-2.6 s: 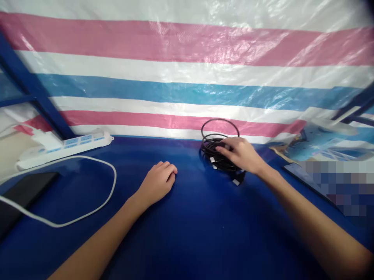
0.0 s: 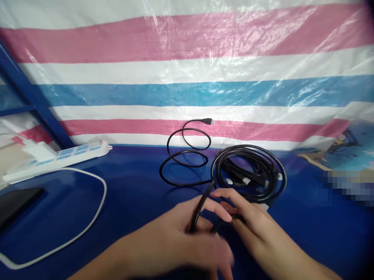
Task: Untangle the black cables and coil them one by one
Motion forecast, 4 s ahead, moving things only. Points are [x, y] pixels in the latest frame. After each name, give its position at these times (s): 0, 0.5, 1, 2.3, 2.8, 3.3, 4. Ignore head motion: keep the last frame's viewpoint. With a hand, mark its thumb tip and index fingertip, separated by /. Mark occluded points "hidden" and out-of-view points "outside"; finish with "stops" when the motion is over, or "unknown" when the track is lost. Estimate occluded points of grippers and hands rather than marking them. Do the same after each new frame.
black HDMI cable: [190, 175] [188, 186] [197, 199] [191, 194] [202, 205] [203, 213] [188, 208]
tangled bundle of black cables: [248, 173] [248, 173] [248, 173] [240, 171] [239, 184] stops
left hand: [233, 240]/[234, 223] [190, 187]/[185, 189] [209, 210]/[216, 231] [175, 174]/[188, 195] [193, 191]/[210, 223] [214, 217]/outside [178, 179]/[175, 176]
right hand: [224, 213]/[209, 198] [213, 221]/[201, 204] [220, 209]/[212, 180] [256, 172]/[246, 153] [217, 201]/[208, 186] [212, 214]/[211, 219] [203, 229]/[194, 228]

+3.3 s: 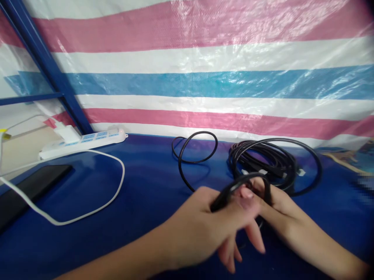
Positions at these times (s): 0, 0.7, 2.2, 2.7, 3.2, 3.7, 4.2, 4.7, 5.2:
black HDMI cable: [231, 191] [218, 183] [227, 193] [230, 202] [218, 177] [235, 204] [247, 218] [246, 217] [260, 198]
left hand: [249, 190]/[250, 250] [208, 157]/[204, 155] [199, 149]/[218, 179] [223, 161]/[234, 189] [182, 162]/[182, 155] [225, 187]/[223, 183] [249, 234]/[268, 253] [241, 212]/[247, 222] [206, 165]/[211, 168]
right hand: [240, 194]/[235, 201] [235, 201]/[223, 202] [245, 189]/[225, 183] [245, 189]/[233, 181] [245, 187]/[219, 183] [253, 190]/[239, 196] [251, 198]/[241, 174] [246, 206]/[247, 223] [296, 170]/[316, 206]

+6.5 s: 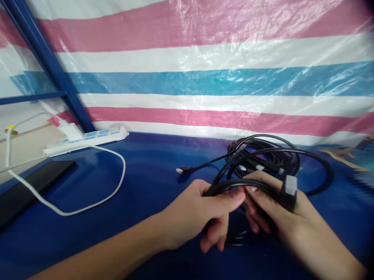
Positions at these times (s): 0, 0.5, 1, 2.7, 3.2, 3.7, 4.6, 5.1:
black HDMI cable: [243, 201] [240, 201] [173, 135] [166, 161] [171, 162] [181, 168] [235, 210] [258, 239]
left hand: [244, 189]/[217, 241] [251, 204]/[215, 228] [147, 107]/[121, 143] [167, 135]/[144, 156] [172, 138]/[147, 159] [181, 142]/[152, 162] [236, 189]/[225, 190] [295, 267]/[273, 246]
right hand: [242, 186]/[244, 201] [250, 189]/[241, 184] [225, 220]/[218, 193] [278, 135]/[276, 135] [264, 126]/[273, 108] [251, 123]/[245, 120] [225, 187]/[220, 190] [262, 208]/[229, 199]

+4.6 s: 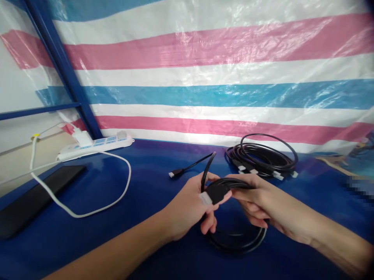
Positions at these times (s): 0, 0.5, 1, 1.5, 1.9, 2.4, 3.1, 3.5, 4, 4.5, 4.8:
black HDMI cable: [234, 208] [252, 231] [240, 220] [238, 207] [225, 208] [225, 206] [226, 206] [207, 173] [230, 208] [222, 193] [224, 198]
left hand: [233, 189]/[224, 191] [275, 243]/[263, 233] [239, 256]/[222, 233] [225, 202]/[225, 185] [221, 181]/[215, 181] [216, 179]/[210, 178] [214, 183]/[208, 168] [192, 156]/[189, 161] [226, 189]/[216, 194] [212, 174]/[195, 194] [218, 181]/[194, 198]
right hand: [225, 189]/[221, 192] [257, 208]/[229, 200] [236, 201]/[220, 190] [238, 180]/[244, 194] [242, 173]/[240, 206] [226, 183]/[218, 184] [247, 161]/[220, 179] [224, 187]/[209, 178] [225, 184]/[238, 196] [231, 176]/[226, 187] [239, 176]/[257, 209]

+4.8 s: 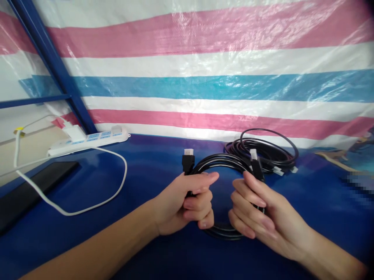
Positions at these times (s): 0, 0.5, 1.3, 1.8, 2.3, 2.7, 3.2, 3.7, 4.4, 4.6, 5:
black HDMI cable: [223, 194] [227, 194] [229, 193] [229, 193] [224, 190] [231, 229] [227, 207] [240, 234] [233, 197] [248, 173] [224, 181]
left hand: [217, 176]/[190, 195] [223, 188]/[191, 196] [225, 190]/[194, 198] [224, 189]/[195, 198] [216, 171]/[199, 189] [229, 195]/[229, 180] [212, 176]/[216, 168] [236, 198]/[229, 191] [218, 169]/[217, 167] [210, 170]/[211, 167] [227, 170]/[237, 174]
right hand: [240, 171]/[259, 206] [235, 187]/[274, 224] [235, 187]/[272, 221] [233, 187]/[270, 221] [233, 179]/[271, 215] [227, 201]/[247, 214] [229, 179]/[229, 183] [230, 196]/[241, 208] [264, 156]/[260, 177] [284, 145]/[280, 167] [242, 163]/[245, 187]

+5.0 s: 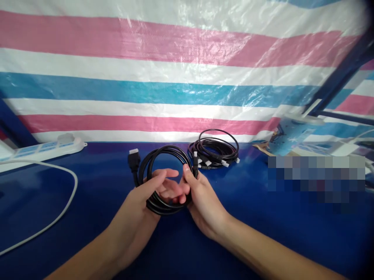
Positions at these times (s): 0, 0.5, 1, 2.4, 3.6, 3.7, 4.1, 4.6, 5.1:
black HDMI cable: [167, 179] [168, 181] [160, 190] [166, 188] [134, 149] [133, 148] [133, 146] [129, 146] [129, 146]
black HDMI cable: hidden hidden hidden hidden hidden hidden hidden [222, 137] [173, 151]
left hand: [167, 168]/[176, 170] [161, 175]/[167, 184] [150, 179]/[151, 182] [162, 169]/[166, 177] unknown
right hand: [183, 160]/[186, 181] [186, 167]/[197, 197] [179, 180]/[180, 191] [173, 175]/[178, 192] [183, 174]/[180, 173] [189, 168]/[186, 168] [206, 153]/[201, 153] [217, 144]/[213, 143] [179, 176]/[177, 173]

